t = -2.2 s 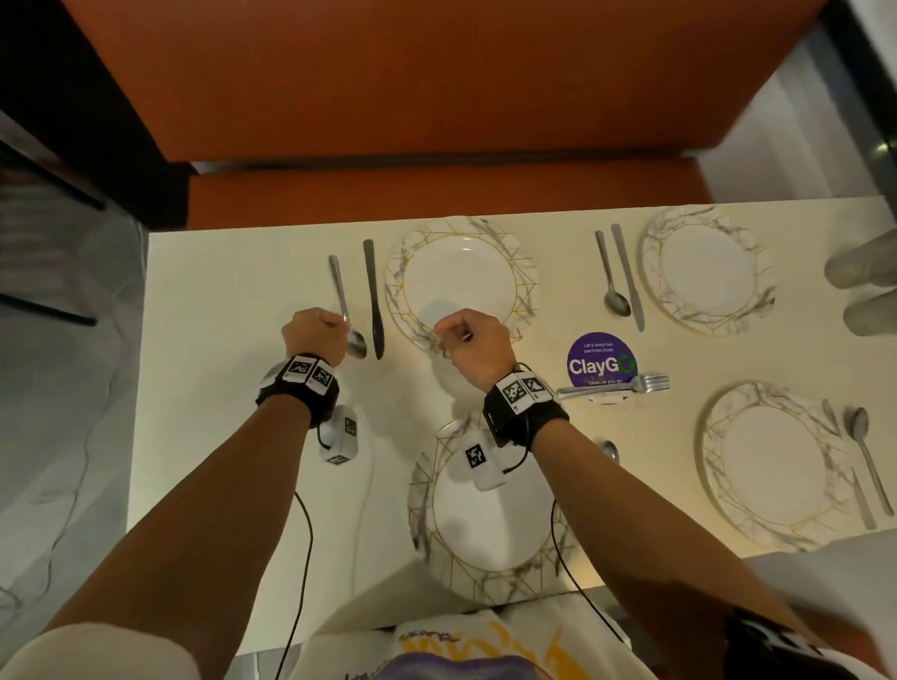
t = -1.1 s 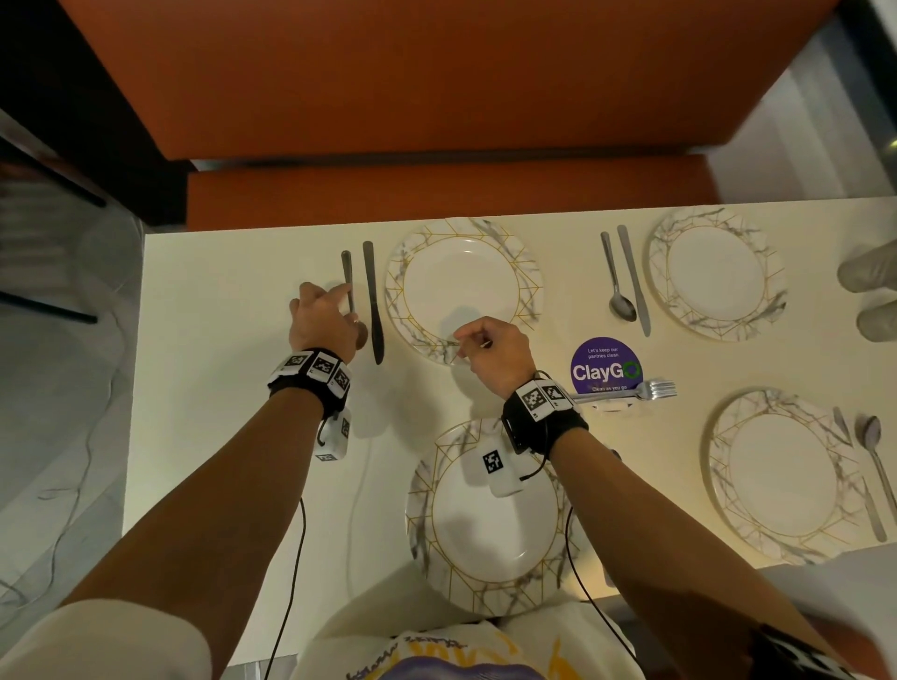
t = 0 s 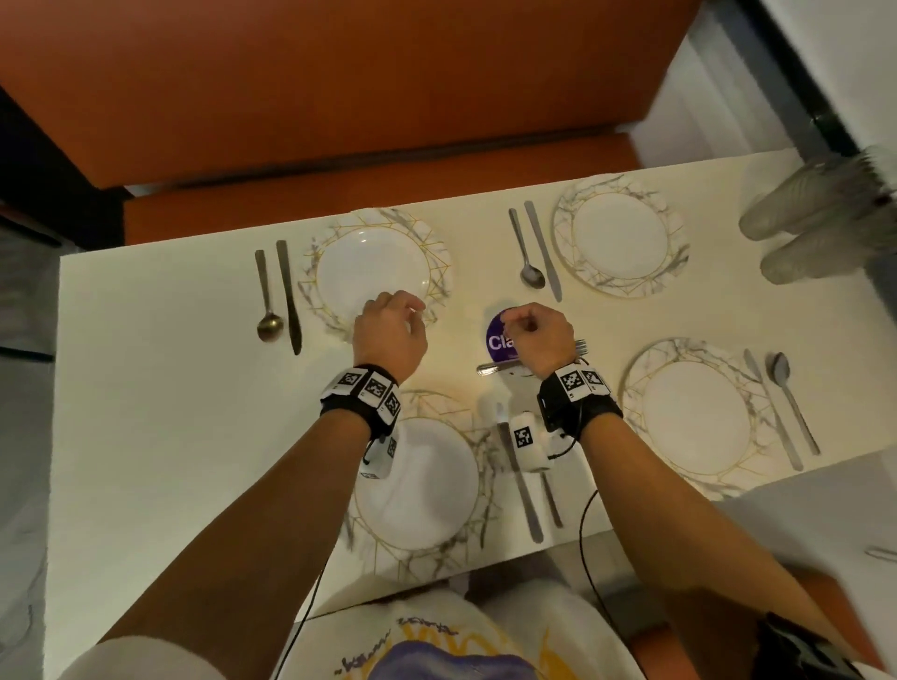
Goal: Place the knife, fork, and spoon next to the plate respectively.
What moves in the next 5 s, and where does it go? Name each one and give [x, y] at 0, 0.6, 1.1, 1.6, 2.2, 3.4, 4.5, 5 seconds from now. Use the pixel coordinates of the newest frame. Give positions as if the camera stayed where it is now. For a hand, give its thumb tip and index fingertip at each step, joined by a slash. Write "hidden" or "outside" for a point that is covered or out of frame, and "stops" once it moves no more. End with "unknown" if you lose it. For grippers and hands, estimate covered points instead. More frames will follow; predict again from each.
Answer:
bunch of metal forks: [521, 362] [584, 352] [593, 325] [510, 389] [368, 505] [394, 521] [643, 425] [714, 395]
metal fork: hidden hidden hidden hidden [344, 463] [326, 508] [314, 510] [314, 510]
left hand: [414, 319]/[420, 312] [558, 357]/[556, 351] [552, 334]/[550, 329] [494, 377]/[492, 371] [343, 472]/[344, 465] [324, 507]/[322, 510] [607, 397]/[608, 399] [614, 408]/[619, 412]
right hand: [515, 323]/[503, 321] [593, 348]/[591, 349] [592, 303]/[592, 304] [492, 348]/[488, 354] [373, 434]/[372, 452] [396, 451]/[392, 462] [602, 372]/[600, 390] [666, 360]/[654, 366]

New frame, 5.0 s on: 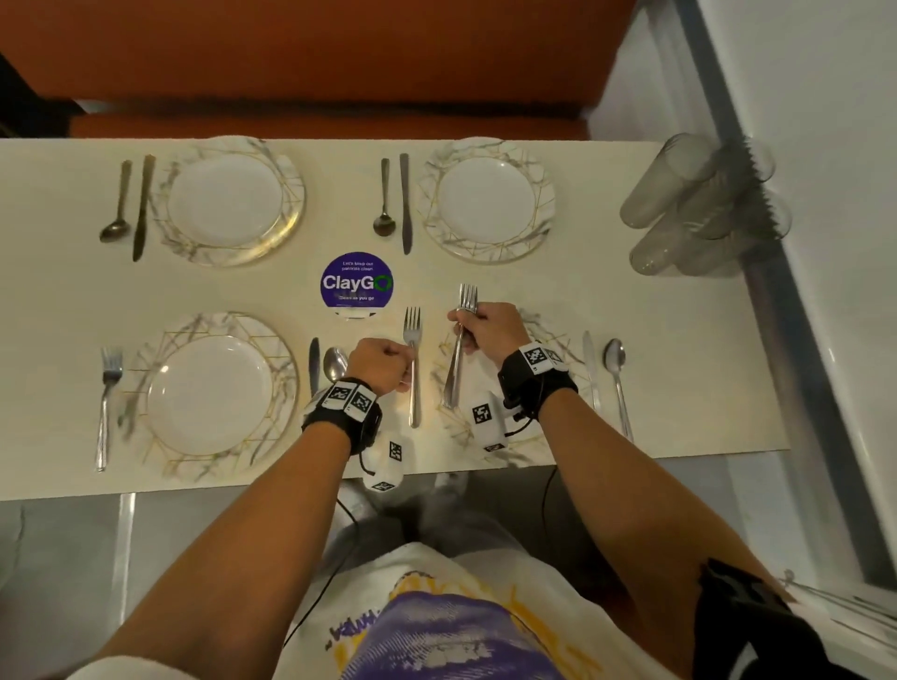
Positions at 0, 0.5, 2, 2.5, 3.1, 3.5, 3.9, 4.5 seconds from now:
bunch of metal forks: [460, 344] [462, 365] [441, 306] [431, 245] hidden hidden hidden hidden
metal fork: [413, 365] [422, 388] [420, 407] stops
metal fork: hidden hidden hidden hidden [545, 194] [565, 215] [562, 203] [564, 196]
metal fork: hidden hidden hidden hidden [518, 206] [511, 213] [507, 217] [501, 217]
left hand: [408, 357]/[413, 362] [407, 382]/[416, 382] [414, 320]/[410, 304] [421, 234]/[411, 232] [509, 185]/[501, 190] [503, 207]/[501, 213] [501, 210]/[496, 216] [489, 203]/[483, 217]
right hand: [462, 316]/[452, 321] [462, 338]/[457, 341] [461, 295]/[458, 296] [463, 277]/[464, 270] [547, 212]/[548, 209] [574, 227]/[568, 229] [570, 211]/[568, 218] [578, 195]/[572, 203]

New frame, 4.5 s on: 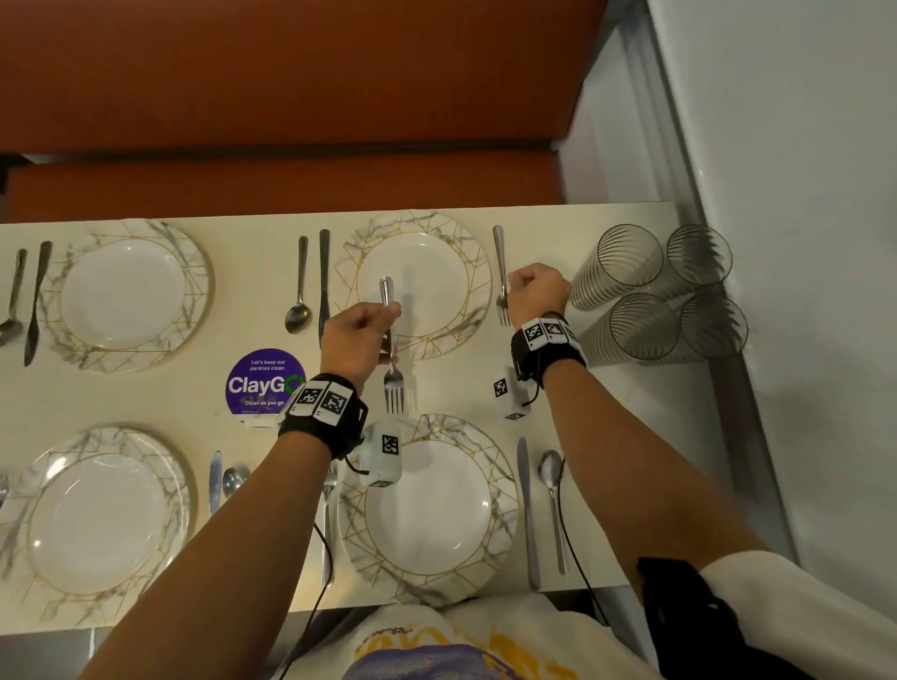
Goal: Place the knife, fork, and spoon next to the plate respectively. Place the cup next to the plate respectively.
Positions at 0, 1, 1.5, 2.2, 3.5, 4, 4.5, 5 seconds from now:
metal fork: [391, 345] [191, 344] [225, 302] [230, 285] stops
ribbed clear glass: [628, 331] [628, 331] [628, 331] [628, 331] [633, 326] [628, 327] [361, 339] [52, 385]
ribbed clear glass: [704, 327] [704, 327] [704, 327] hidden [681, 322] [676, 330] [435, 319] [124, 382]
left hand: [396, 307]/[394, 318] [155, 338]/[168, 339] [172, 370]/[181, 367] [174, 377]/[186, 377] [635, 378]/[667, 303] [633, 368]/[661, 298] [356, 372]/[337, 289] [39, 414]/outside
right hand: [515, 278]/[509, 286] [197, 365]/[198, 365] [232, 311]/[231, 318] [231, 289]/[240, 300] [677, 358]/[714, 294] [672, 356]/[697, 302] [393, 362]/[417, 284] [55, 434]/[57, 361]

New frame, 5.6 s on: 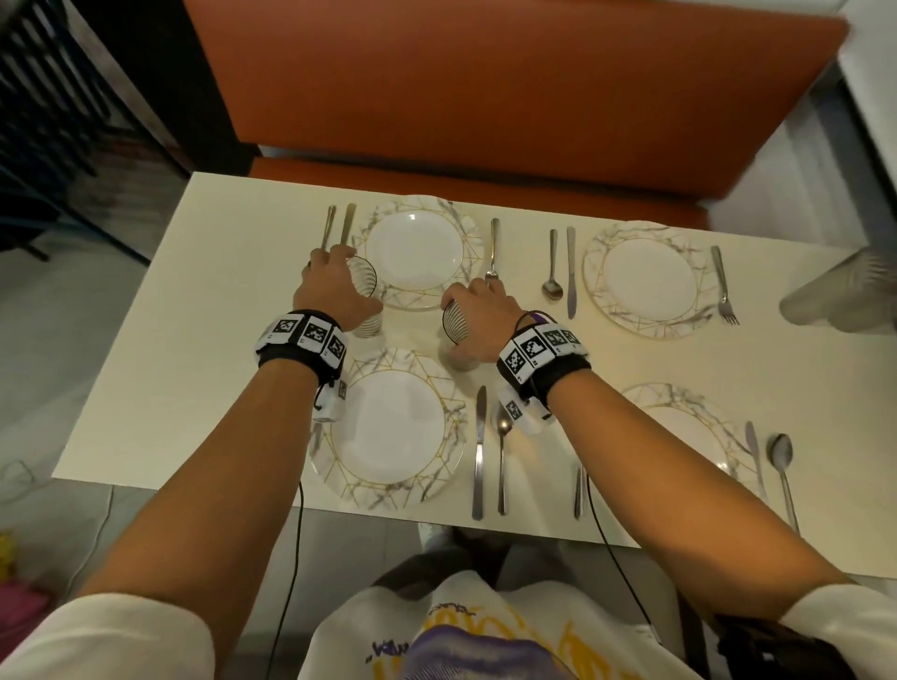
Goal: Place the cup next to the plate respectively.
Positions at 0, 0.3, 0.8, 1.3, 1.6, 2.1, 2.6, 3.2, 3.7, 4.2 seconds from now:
ribbed clear glass: [827, 289] [827, 289] [827, 289] [827, 289] [827, 289] [834, 286] [694, 294] [629, 325] [616, 321] [609, 316]
ribbed clear glass: [872, 300] [872, 300] [872, 300] [872, 300] [864, 293] [827, 301] [730, 330] [690, 348] [723, 364] [724, 366]
left hand: [376, 307]/[348, 257] [368, 310]/[344, 256] [423, 274]/[388, 219] [757, 275]/[752, 262] [894, 289]/[893, 243] [884, 303]/[877, 245] [757, 308]/[731, 250] [695, 352]/[642, 291] [674, 335]/[615, 291] [674, 338]/[602, 283]
right hand: [454, 356]/[450, 308] [452, 363]/[450, 314] [469, 332]/[486, 276] [781, 301]/[780, 288] outside outside [810, 338]/[827, 288] [728, 356]/[746, 320] [763, 366]/[785, 341] [763, 361]/[798, 336]

